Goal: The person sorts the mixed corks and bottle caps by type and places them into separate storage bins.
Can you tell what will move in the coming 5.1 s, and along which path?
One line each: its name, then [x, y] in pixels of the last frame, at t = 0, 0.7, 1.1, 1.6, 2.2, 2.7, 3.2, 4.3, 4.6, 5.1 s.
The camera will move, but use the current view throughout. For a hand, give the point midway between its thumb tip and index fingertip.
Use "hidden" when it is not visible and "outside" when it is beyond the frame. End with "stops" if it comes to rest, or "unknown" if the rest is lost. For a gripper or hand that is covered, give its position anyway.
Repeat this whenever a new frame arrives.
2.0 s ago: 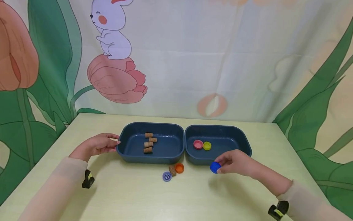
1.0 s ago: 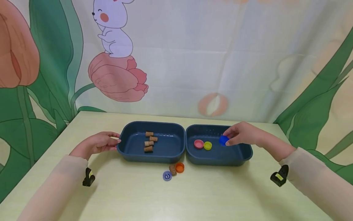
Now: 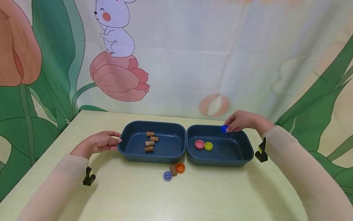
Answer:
dark blue bottle cap: [224, 129] [219, 134] [218, 136] [217, 139] [217, 142] [218, 145] stops
right hand: [216, 127] [212, 131] [211, 132] [210, 135] [210, 138] [211, 141] [211, 142] [214, 127] [214, 128] [210, 140]

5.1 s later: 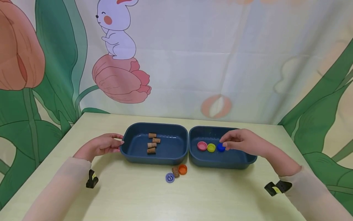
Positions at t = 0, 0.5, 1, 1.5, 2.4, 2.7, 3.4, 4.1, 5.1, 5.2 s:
orange bottle cap: [183, 169] [183, 169] [183, 169] [183, 169] [183, 169] [183, 169] [184, 170] [192, 174] [222, 174] [225, 172]
right hand: [212, 141] [202, 157] [191, 167] [184, 167] [180, 165] [180, 165] [179, 165] [187, 169] [215, 168] [217, 167]

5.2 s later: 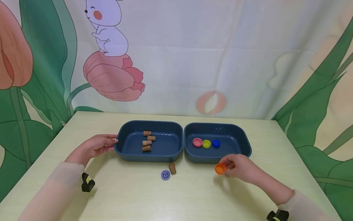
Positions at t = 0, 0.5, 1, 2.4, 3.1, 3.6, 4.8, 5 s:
orange bottle cap: [220, 168] [230, 158] [233, 144] [228, 131] [224, 136] [224, 138] stops
right hand: [213, 164] [221, 154] [224, 141] [219, 129] [216, 134] [216, 136] [215, 138] [215, 139]

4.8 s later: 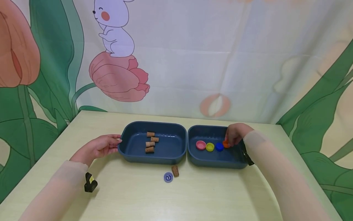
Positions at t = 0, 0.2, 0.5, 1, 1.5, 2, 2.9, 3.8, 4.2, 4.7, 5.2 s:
right hand: [218, 141] [218, 141] [219, 142] [219, 143] [221, 140] [224, 134] [202, 148] [176, 167] [173, 170] [172, 166] [173, 166]

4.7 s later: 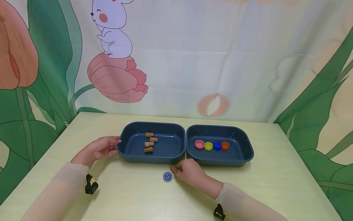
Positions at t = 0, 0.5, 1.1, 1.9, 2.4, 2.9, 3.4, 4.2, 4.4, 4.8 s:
brown cork: [174, 169] [175, 169] [175, 166] [177, 144] [174, 132] [173, 126] [168, 118] [155, 125] [155, 128] [160, 133]
right hand: [171, 166] [172, 166] [174, 163] [176, 142] [174, 131] [172, 124] [168, 117] [156, 122] [156, 124] [161, 130]

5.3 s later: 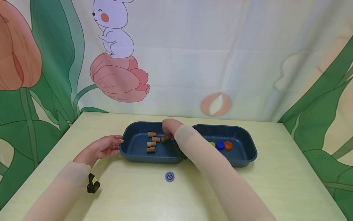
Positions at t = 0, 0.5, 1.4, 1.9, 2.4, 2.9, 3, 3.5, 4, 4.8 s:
right hand: [165, 133] [165, 137] [164, 137] [163, 132] [165, 126] [166, 127] [167, 130] [171, 146] [171, 162] [169, 169]

